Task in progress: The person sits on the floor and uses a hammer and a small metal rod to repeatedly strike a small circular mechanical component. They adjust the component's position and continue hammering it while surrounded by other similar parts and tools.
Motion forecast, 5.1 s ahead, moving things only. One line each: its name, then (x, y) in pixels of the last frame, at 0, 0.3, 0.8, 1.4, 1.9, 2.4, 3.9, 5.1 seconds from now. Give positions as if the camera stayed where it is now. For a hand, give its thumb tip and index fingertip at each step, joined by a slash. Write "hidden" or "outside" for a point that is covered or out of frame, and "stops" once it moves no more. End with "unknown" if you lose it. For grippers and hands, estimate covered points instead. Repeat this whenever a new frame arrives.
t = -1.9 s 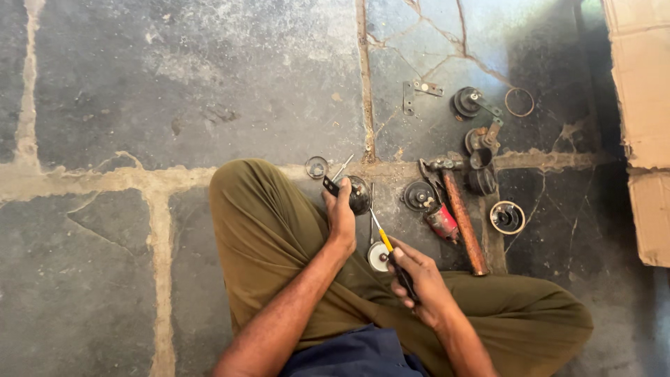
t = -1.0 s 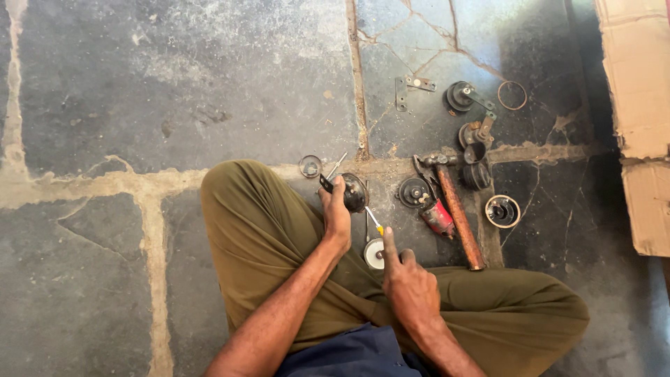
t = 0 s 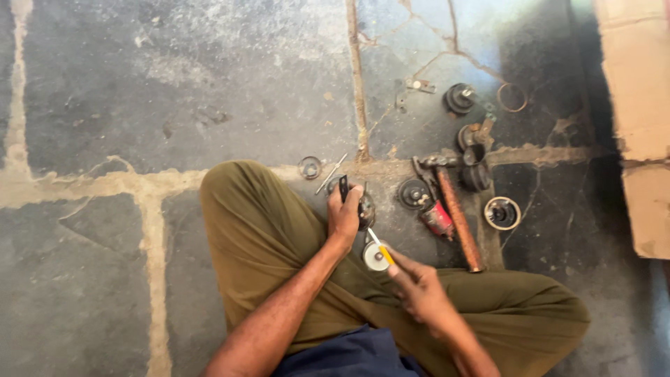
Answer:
yellow and black screwdriver: (390, 261) (392, 267) (397, 260) (428, 213) (417, 214) (416, 216) stops
black horn housing with mounting bracket: (360, 207) (366, 213) (367, 213) (362, 201) (369, 207) (369, 209) (364, 209) (356, 194)
left hand: (358, 188)/(358, 191) (366, 195)/(363, 196) (366, 194)/(366, 199) (359, 180)/(380, 176) (356, 181)/(403, 173) (360, 182)/(411, 179) (357, 184)/(383, 176) (322, 172)/(370, 177)
right hand: (391, 264)/(387, 241) (385, 276)/(386, 250) (401, 265)/(389, 254) (420, 224)/(426, 217) (410, 222)/(423, 217) (410, 222)/(422, 214) stops

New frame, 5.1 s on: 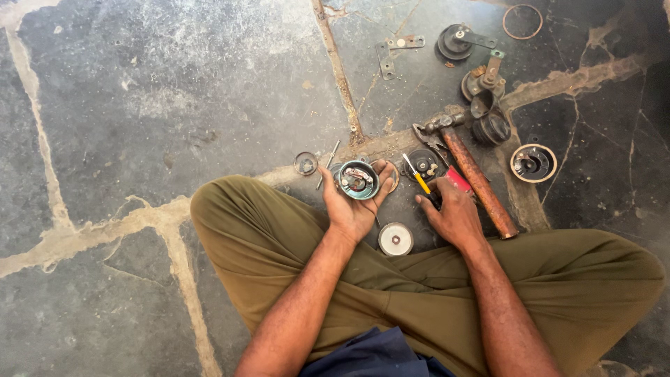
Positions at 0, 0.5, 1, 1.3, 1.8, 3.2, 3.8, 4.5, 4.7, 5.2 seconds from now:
yellow and black screwdriver: (426, 190) (428, 191) (439, 175) (421, 188) (414, 194) (411, 207) (407, 206) (401, 204) (404, 210) (405, 212)
black horn housing with mounting bracket: (357, 180) (362, 176) (372, 172) (377, 167) (379, 168) (379, 176) stops
left hand: (317, 167)/(367, 159) (343, 162)/(359, 150) (390, 182)/(374, 150) (391, 172)/(374, 156) (391, 174)/(375, 164) (382, 179)/(374, 162) stops
right hand: (418, 198)/(432, 186) (418, 199)/(431, 187) (437, 191)/(445, 170) (425, 202)/(424, 180) (420, 208)/(417, 189) (410, 216)/(410, 194) (405, 215)/(406, 196) (408, 223)/(407, 202) (407, 215)/(401, 199) (413, 210)/(401, 200)

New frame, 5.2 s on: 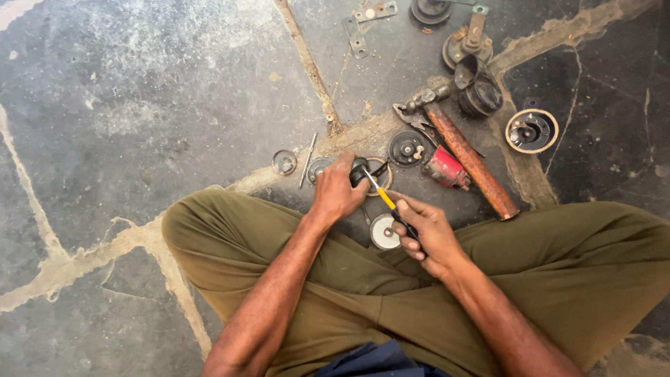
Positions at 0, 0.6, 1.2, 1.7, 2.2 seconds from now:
yellow and black screwdriver: (392, 206) (392, 204) (420, 161) (430, 203) (380, 192)
black horn housing with mounting bracket: (359, 172) (358, 173) (352, 164) (351, 169) (332, 144)
left hand: (364, 178)/(356, 161) (365, 179)/(356, 162) (339, 141)/(343, 155) (340, 146)/(348, 153) (309, 142)/(337, 134)
right hand: (399, 204)/(386, 193) (398, 225)/(385, 195) (429, 170)/(417, 160) (427, 174)/(412, 157) (390, 206)/(378, 177)

